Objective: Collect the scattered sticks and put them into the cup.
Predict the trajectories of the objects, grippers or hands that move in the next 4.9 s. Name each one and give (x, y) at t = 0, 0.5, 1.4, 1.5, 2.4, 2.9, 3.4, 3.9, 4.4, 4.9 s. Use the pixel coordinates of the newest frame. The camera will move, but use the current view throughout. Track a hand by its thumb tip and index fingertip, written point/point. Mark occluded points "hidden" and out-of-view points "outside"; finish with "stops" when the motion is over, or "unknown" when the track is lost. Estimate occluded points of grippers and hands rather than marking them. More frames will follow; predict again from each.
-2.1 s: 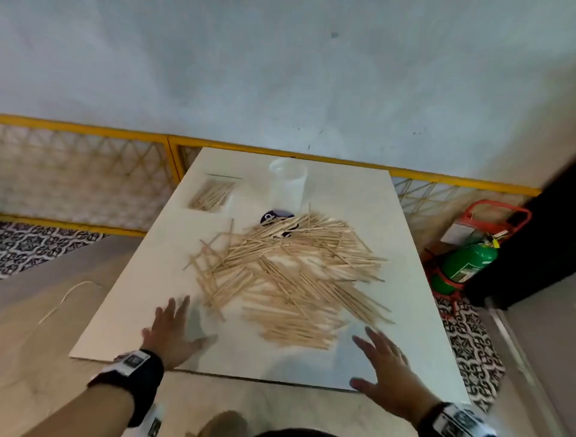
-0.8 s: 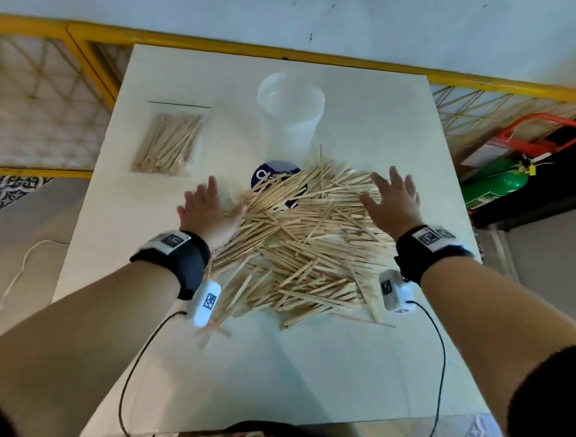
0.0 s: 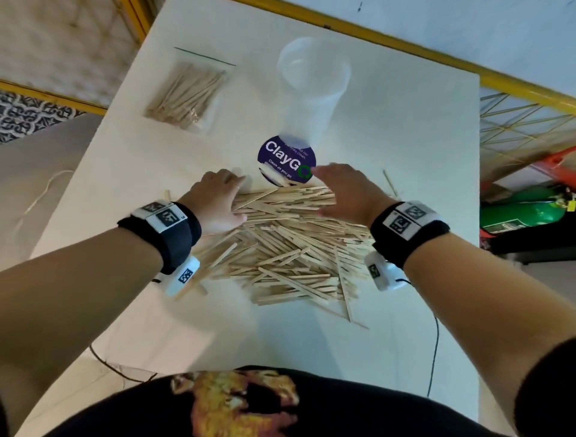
pile of loose wooden sticks: (292, 239) (280, 240) (343, 225) (343, 225) (343, 225) (343, 225) (276, 244) (285, 244) (285, 247) (290, 247)
bundle of wooden sticks: hidden (270, 196) (293, 166) (294, 166) (281, 114) outside (287, 108) hidden hidden hidden
left hand: (246, 212)/(245, 174) (224, 202)/(222, 194) (288, 191)/(291, 195) (288, 192)/(282, 194) (234, 149)/(264, 163) (170, 207)/(158, 184) (223, 284)/(207, 201) (255, 239)/(241, 181) (232, 219)/(232, 199) (222, 202)/(218, 194)
right hand: (315, 212)/(314, 168) (325, 196)/(313, 183) (279, 153)/(282, 171) (282, 151)/(284, 169) (250, 109)/(258, 103) outside (339, 104)/(348, 99) (310, 234)/(317, 178) (312, 221)/(322, 177) (314, 199)/(313, 195)

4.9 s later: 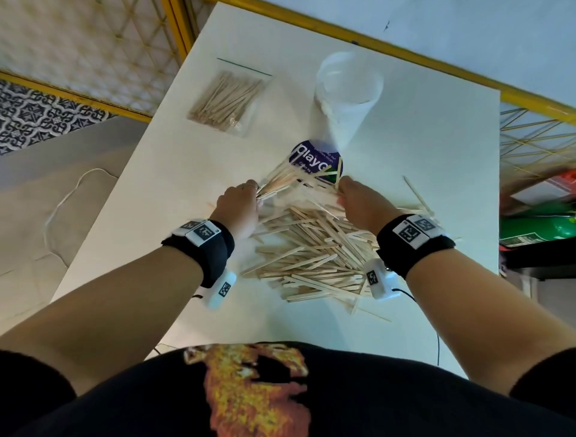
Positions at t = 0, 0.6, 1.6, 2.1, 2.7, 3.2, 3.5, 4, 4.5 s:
pile of loose wooden sticks: (315, 250) (315, 250) (315, 250) (315, 250) (332, 245) (333, 252) (332, 243) stops
bundle of wooden sticks: (288, 180) (334, 154) (321, 126) (390, 11) (351, 91) stops
bundle of wooden sticks: hidden hidden hidden hidden hidden hidden (374, 167) (400, 159) (353, 148)
small bunch of wooden sticks: hidden hidden hidden hidden hidden hidden (312, 171) (304, 140) (346, 154)
left hand: (258, 198)/(253, 191) (326, 182)/(325, 189) (266, 162)/(300, 177) (289, 153)/(279, 146) (317, 250)/(330, 188) (307, 210)/(307, 194) (299, 178)/(294, 183) (301, 141)/(305, 151) (344, 170)/(337, 178)
right hand: (342, 199)/(340, 196) (308, 146)/(306, 152) (297, 114)/(304, 115) (361, 5)/(369, 3) (359, 254)/(373, 195) (361, 216)/(363, 207) (384, 177)/(377, 179) (386, 115)/(388, 131) (340, 131)/(340, 146)

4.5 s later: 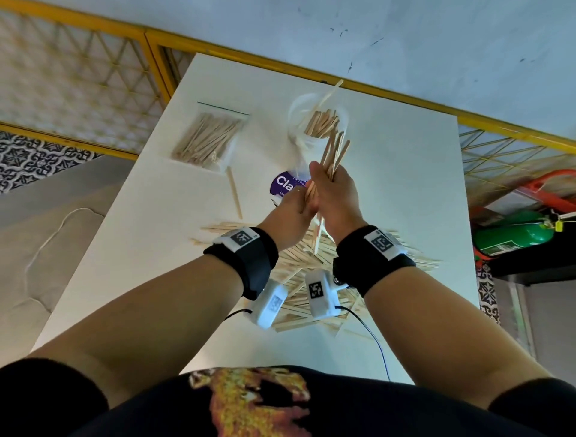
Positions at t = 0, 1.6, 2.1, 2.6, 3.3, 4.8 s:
pile of loose wooden sticks: (306, 266) (306, 266) (306, 266) (306, 266) (312, 277) (313, 275)
bundle of wooden sticks: (326, 178) (315, 118) hidden hidden hidden hidden
left hand: (319, 199)/(314, 207) (296, 152)/(278, 129) (307, 151)/(295, 108) (300, 154)/(276, 115) (297, 260)/(297, 224) (282, 244)/(274, 216)
right hand: (312, 164)/(313, 178) (348, 57)/(349, 60) (307, 77)/(325, 52) (326, 95)/(319, 91) (315, 210)/(309, 193) (337, 244)/(334, 227)

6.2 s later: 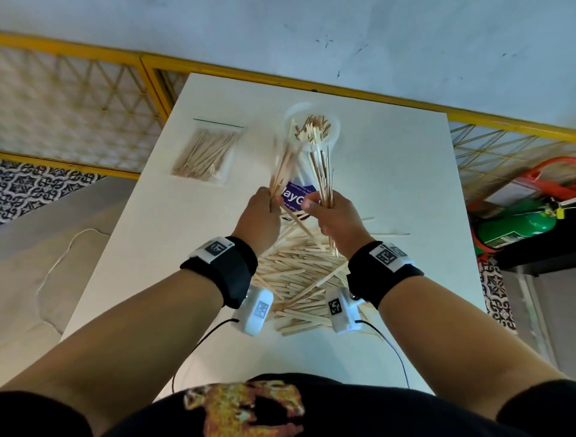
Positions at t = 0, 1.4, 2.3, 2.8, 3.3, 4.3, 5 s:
pile of loose wooden sticks: (301, 275) (301, 275) (301, 275) (301, 275) (306, 279) (306, 259) (304, 261)
bundle of wooden sticks: (315, 185) (291, 159) (363, 39) (311, 132) (311, 132) hidden hidden
bundle of wooden sticks: hidden hidden hidden hidden hidden (303, 243) (309, 218)
left hand: (275, 194)/(276, 203) (255, 177)/(286, 196) (261, 194)/(276, 211) (256, 221)/(267, 205) (289, 256)/(297, 224) (283, 257)/(281, 222) (247, 238)/(240, 245)
right hand: (301, 201)/(308, 203) (262, 155)/(268, 154) (343, 16)/(344, 22) (356, 104)/(350, 112) (312, 260)/(312, 234) (335, 255)/(329, 231) (348, 235)/(343, 237)

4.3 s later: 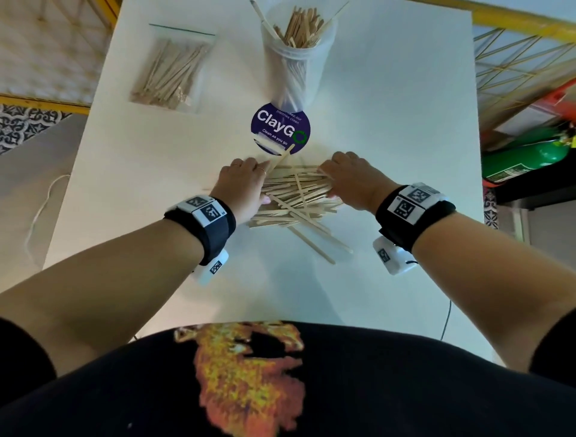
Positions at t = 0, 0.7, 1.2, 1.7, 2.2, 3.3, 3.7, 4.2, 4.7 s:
bundle of wooden sticks: (292, 180) (298, 150) (288, 152) (287, 151) (307, 52) (311, 42) (305, 0) (304, 29) hidden
left hand: (270, 197)/(266, 157) (227, 176)/(219, 184) (277, 178)/(274, 183) (274, 132)/(259, 121) (231, 105)/(258, 125) (263, 93)/(286, 112) (283, 43)/(259, 6) (308, 14)/(295, 27) (283, 40)/outside
right hand: (328, 193)/(321, 166) (343, 169)/(337, 172) (278, 131)/(281, 157) (272, 157)/(270, 159) (281, 81)/(274, 70) (288, 42)/(287, 41) outside (316, 28)/(304, 28) (282, 22)/(284, 39)

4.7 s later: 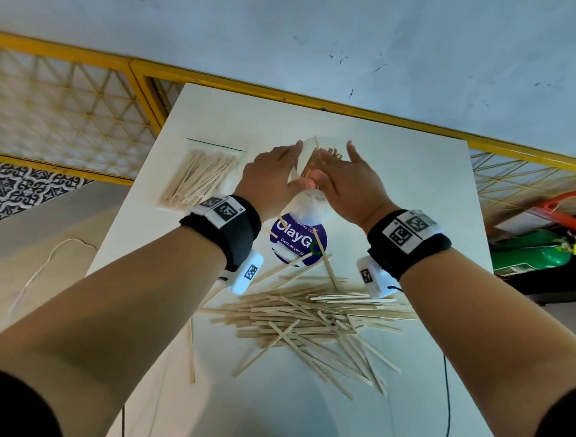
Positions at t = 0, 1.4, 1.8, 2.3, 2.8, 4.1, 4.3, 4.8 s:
pile of loose wooden sticks: (311, 317) (289, 323) (289, 317) (290, 312) (296, 326) stops
bundle of wooden sticks: hidden hidden hidden (285, 292) (308, 269) (312, 261) (309, 253) (312, 235)
left hand: (311, 180)/(296, 141) (183, 403)/(201, 296) (273, 356)/(267, 272) (260, 300)/(251, 280) (232, 282)/(222, 292) (316, 244)/(296, 214) (322, 226)/(317, 209) (260, 245)/(291, 263)
right hand: (313, 170)/(310, 172) (353, 393)/(365, 301) (304, 364)/(316, 281) (312, 300)/(312, 283) (355, 283)/(363, 294) (292, 259)/(293, 265) (288, 265)/(290, 267) (277, 229)/(286, 225)

